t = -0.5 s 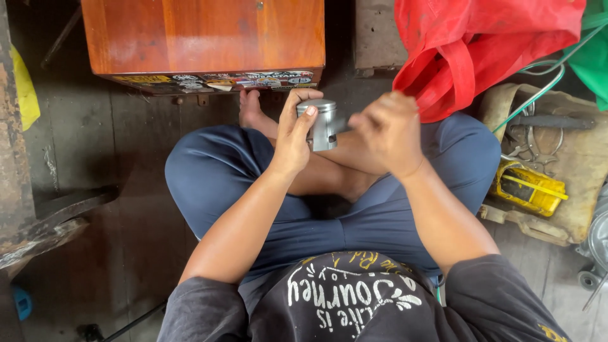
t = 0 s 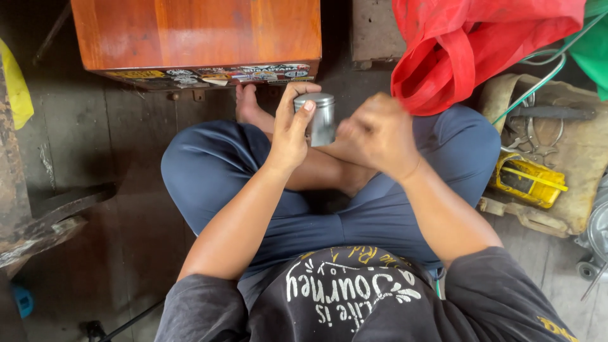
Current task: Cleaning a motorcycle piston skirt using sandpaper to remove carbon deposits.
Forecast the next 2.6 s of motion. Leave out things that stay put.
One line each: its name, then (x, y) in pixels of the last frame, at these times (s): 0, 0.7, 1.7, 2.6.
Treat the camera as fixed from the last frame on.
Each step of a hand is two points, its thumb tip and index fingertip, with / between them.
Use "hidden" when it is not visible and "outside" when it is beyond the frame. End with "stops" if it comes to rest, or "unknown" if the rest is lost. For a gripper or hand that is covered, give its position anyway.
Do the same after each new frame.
right hand: (338, 126)/(352, 131) (343, 116)/(363, 126) (339, 123)/(361, 128) (341, 123)/(357, 125)

